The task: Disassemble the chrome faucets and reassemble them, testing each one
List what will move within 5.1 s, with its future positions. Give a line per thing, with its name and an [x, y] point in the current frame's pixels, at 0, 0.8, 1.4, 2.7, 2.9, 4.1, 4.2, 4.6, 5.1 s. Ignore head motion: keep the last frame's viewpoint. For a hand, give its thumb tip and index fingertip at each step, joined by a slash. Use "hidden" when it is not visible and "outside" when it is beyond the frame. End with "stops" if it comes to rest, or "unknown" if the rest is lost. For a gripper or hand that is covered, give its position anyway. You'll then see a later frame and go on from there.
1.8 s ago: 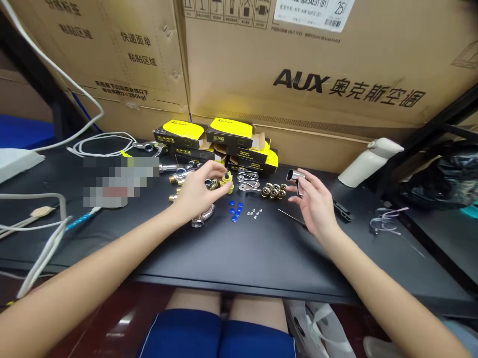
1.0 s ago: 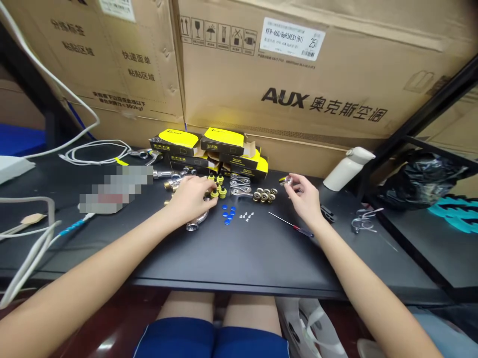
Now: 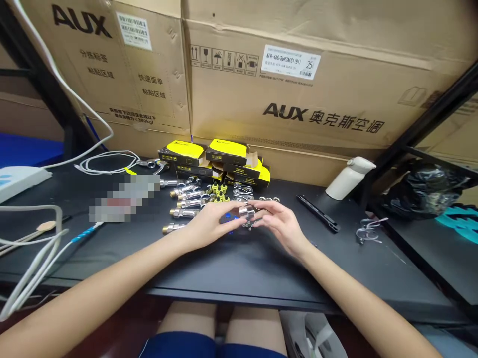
chrome faucet body: [175, 229] [175, 229] [203, 217] [240, 213] [240, 217] [252, 220] stops
brass and chrome faucet nozzle: [261, 206] [261, 206] [261, 206] [284, 189] [262, 207] [270, 224] [271, 223] hidden hidden
left hand: [246, 223]/[251, 211] [190, 218]/[195, 211] [193, 228]/[202, 218] [249, 206]/[249, 207] [251, 211]/[251, 214] [257, 232]/[260, 225] [258, 229]/[258, 226] [256, 232]/[259, 221] [253, 231]/[259, 221]
right hand: [259, 223]/[254, 210] [249, 215]/[245, 216] [274, 199]/[269, 201] [279, 197]/[280, 187] [261, 218]/[263, 208] [263, 207]/[271, 236] [267, 209]/[269, 236] [263, 207]/[272, 234] [273, 213]/[265, 229]

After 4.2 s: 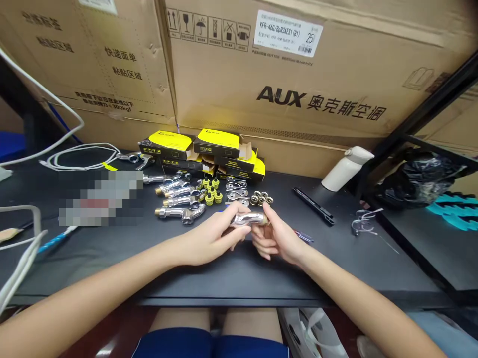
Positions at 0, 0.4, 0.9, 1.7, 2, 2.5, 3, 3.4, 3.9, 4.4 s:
chrome faucet lever handle: [238, 203] [238, 203] [238, 203] [238, 203] [238, 203] [239, 206] [237, 207] [240, 206] [243, 201] [257, 191]
yellow valve cartridge: [209, 200] [209, 200] [209, 200] [209, 200] [209, 199] [209, 198] [209, 198] [209, 197] [209, 197] [221, 197]
chrome faucet body: [246, 219] [247, 220] [245, 223] [245, 257] [236, 252] stops
brass and chrome faucet nozzle: [266, 221] hidden hidden [258, 241] stops
left hand: [251, 230]/[251, 226] [250, 233]/[253, 221] [246, 233]/[253, 221] [245, 270]/[245, 257] [243, 238]/[240, 225] [208, 203]/[206, 195] [212, 202]/[204, 200] [221, 199]/[218, 192] [215, 203]/[208, 195] [227, 202]/[229, 195]
right hand: [261, 207]/[264, 236] [257, 205]/[267, 233] [267, 212]/[260, 229] [301, 187]/[302, 186] [282, 188]/[279, 192] [248, 211]/[245, 209] [248, 213]/[246, 211] [247, 214]/[248, 214] [251, 209]/[251, 206] [265, 197]/[263, 189]

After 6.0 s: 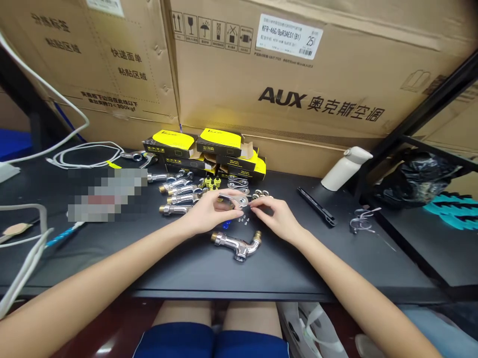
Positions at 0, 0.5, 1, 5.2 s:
chrome faucet lever handle: [237, 200] [242, 208] [241, 205] [246, 210]
small silver screw: [249, 205] [252, 208] [249, 209] [259, 217]
left hand: [245, 214]/[246, 198] [249, 223]/[247, 216] [251, 220]/[248, 213] [250, 235]/[254, 223]

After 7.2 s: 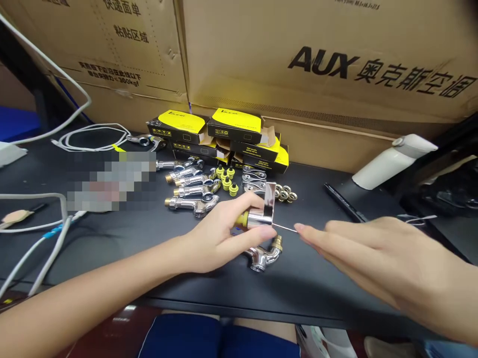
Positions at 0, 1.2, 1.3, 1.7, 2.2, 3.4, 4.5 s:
chrome faucet lever handle: [264, 209] [277, 269] [273, 275] [270, 255] [271, 230] [246, 183] [277, 178]
yellow valve cartridge: [243, 219] [242, 238] [238, 241] [243, 234] [250, 224] [258, 202] hidden
chrome faucet body: [258, 258] [258, 258] [258, 258] [258, 258] [258, 258] [254, 236] [248, 185]
red and blue screwdriver: [294, 230] [308, 261] [306, 262] [305, 253] [330, 232] [353, 243] [353, 243]
left hand: [275, 236]/[269, 224] [268, 263]/[285, 262] [267, 259]/[275, 261] [268, 251]/[280, 242] [276, 266]/[281, 230] [255, 189]/[251, 169] [264, 198]/[264, 188]
right hand: [328, 254]/[300, 247] [315, 277]/[317, 289] [313, 280]/[320, 293] [308, 257]/[304, 274] [331, 234]/[330, 233] [267, 224]/[258, 228] [295, 188]/[279, 191]

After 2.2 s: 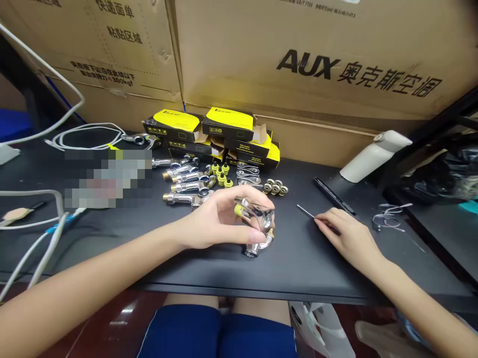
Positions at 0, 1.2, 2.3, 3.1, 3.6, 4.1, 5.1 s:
chrome faucet lever handle: [259, 214] [237, 175] [265, 171] [273, 186] [268, 185] [270, 204] [265, 216]
yellow valve cartridge: [240, 210] [248, 192] hidden [258, 185] [255, 188] hidden hidden
chrome faucet body: [255, 247] [246, 221] [240, 175] [243, 174] [243, 185] [249, 192] [245, 201]
brass and chrome faucet nozzle: [270, 234] [269, 236] hidden hidden [227, 214] [226, 215] [224, 222]
red and blue screwdriver: [317, 220] [341, 229] stops
left hand: [263, 243]/[268, 214] [245, 180]/[242, 163] [254, 189]/[255, 180] [256, 189]/[259, 181] [252, 185]/[254, 186] [256, 191]/[258, 193] [258, 199]/[251, 210]
right hand: [318, 222]/[317, 222] [258, 212]/[250, 217] [281, 178]/[268, 183] [273, 213]/[256, 217] [291, 192]/[279, 177] [293, 190]/[275, 180] [260, 224]/[257, 197]

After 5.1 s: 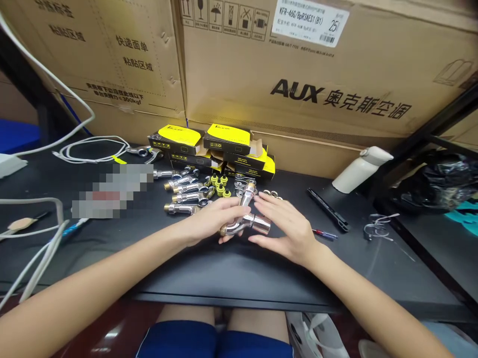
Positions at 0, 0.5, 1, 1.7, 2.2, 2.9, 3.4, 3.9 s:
chrome faucet lever handle: [261, 226] [261, 220] [261, 221] [234, 171] [236, 180] [244, 189] [249, 203] [248, 198]
chrome faucet body: [243, 212] [246, 204] [248, 202] [214, 179] [215, 184] [218, 190] [222, 200] [223, 203]
brass and chrome faucet nozzle: [223, 232] hidden hidden [215, 204] [219, 207] hidden hidden [219, 235]
small blue cap: hidden hidden hidden [230, 231] [231, 236] [242, 236] [259, 202] hidden
left hand: [255, 210]/[249, 220] [254, 214]/[246, 219] [252, 209]/[245, 210] [226, 173]/[225, 174] [239, 187]/[221, 184] [245, 198]/[225, 194] [253, 217]/[230, 206] [252, 203]/[231, 200]
right hand: [257, 233]/[254, 208] [260, 219]/[252, 219] [268, 199]/[251, 212] [234, 234]/[229, 238] [231, 241]/[229, 238] [248, 241]/[252, 236] [265, 206]/[271, 202] [261, 209]/[258, 192]

